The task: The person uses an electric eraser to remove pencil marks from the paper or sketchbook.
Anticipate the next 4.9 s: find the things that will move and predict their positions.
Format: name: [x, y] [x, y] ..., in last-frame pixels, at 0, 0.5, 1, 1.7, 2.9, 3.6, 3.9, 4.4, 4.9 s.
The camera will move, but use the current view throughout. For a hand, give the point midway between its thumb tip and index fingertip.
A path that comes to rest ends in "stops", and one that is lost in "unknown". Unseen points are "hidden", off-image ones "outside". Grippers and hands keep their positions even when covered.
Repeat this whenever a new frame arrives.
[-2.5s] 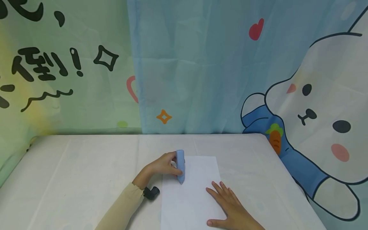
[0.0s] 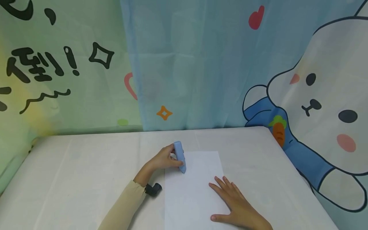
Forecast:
light blue electric eraser: [180, 157] [179, 155] [178, 150] [174, 143] [186, 143] stops
left hand: [193, 155] [193, 153] [192, 149] [189, 140] [201, 142] stops

